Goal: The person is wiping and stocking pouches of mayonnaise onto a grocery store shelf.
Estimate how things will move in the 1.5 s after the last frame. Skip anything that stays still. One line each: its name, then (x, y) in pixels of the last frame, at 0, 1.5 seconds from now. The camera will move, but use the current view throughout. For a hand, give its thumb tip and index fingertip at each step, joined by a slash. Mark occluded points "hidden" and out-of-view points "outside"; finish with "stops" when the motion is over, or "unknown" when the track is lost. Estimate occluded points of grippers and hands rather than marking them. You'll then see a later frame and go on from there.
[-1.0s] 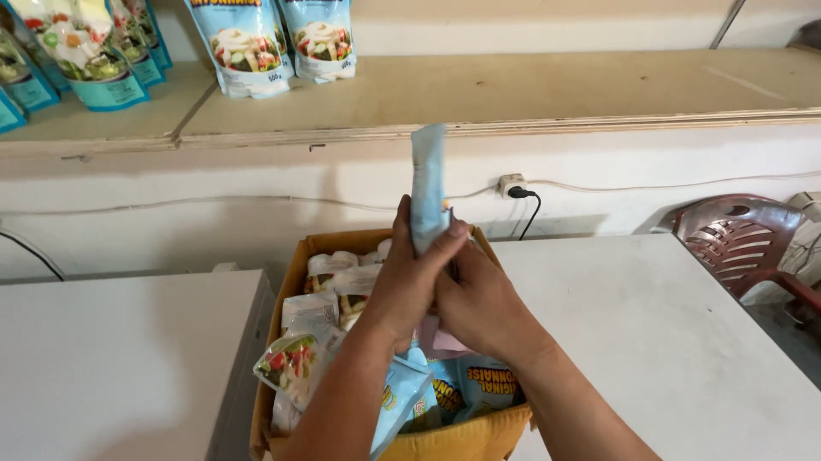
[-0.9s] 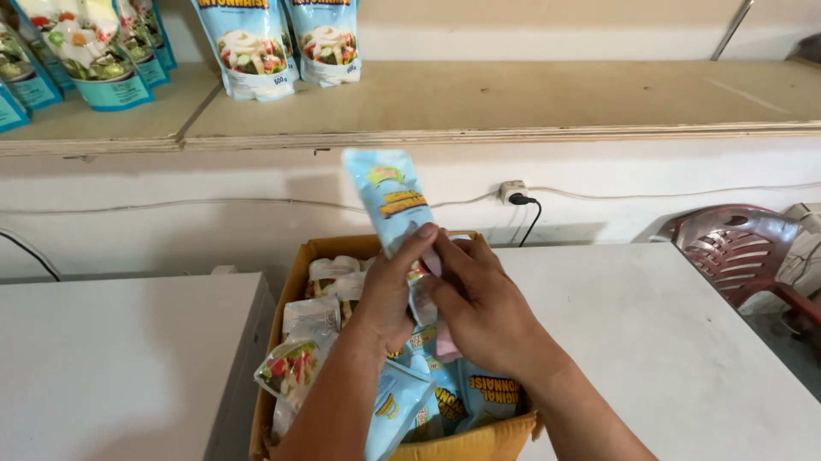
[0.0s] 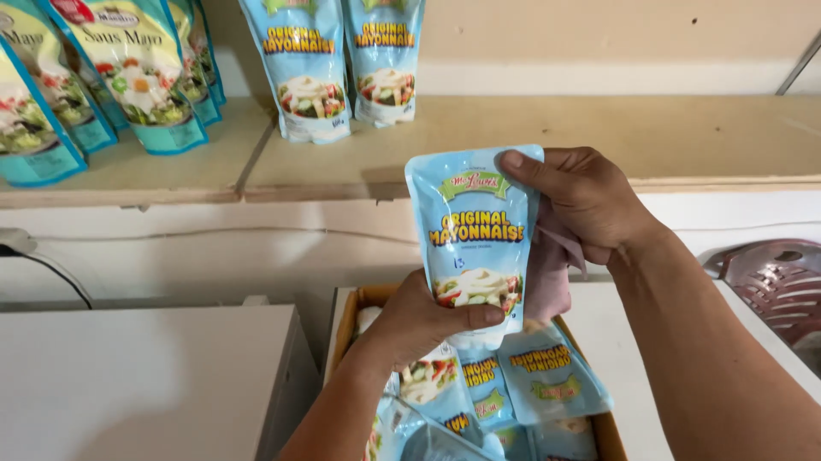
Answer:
light blue mayonnaise pouch: (475, 243) (410, 71)
pink wiping cloth: (550, 273) (513, 164)
left hand: (497, 316)/(495, 284) (411, 133)/(391, 102)
right hand: (512, 155)/(497, 179) (424, 140)/(421, 129)

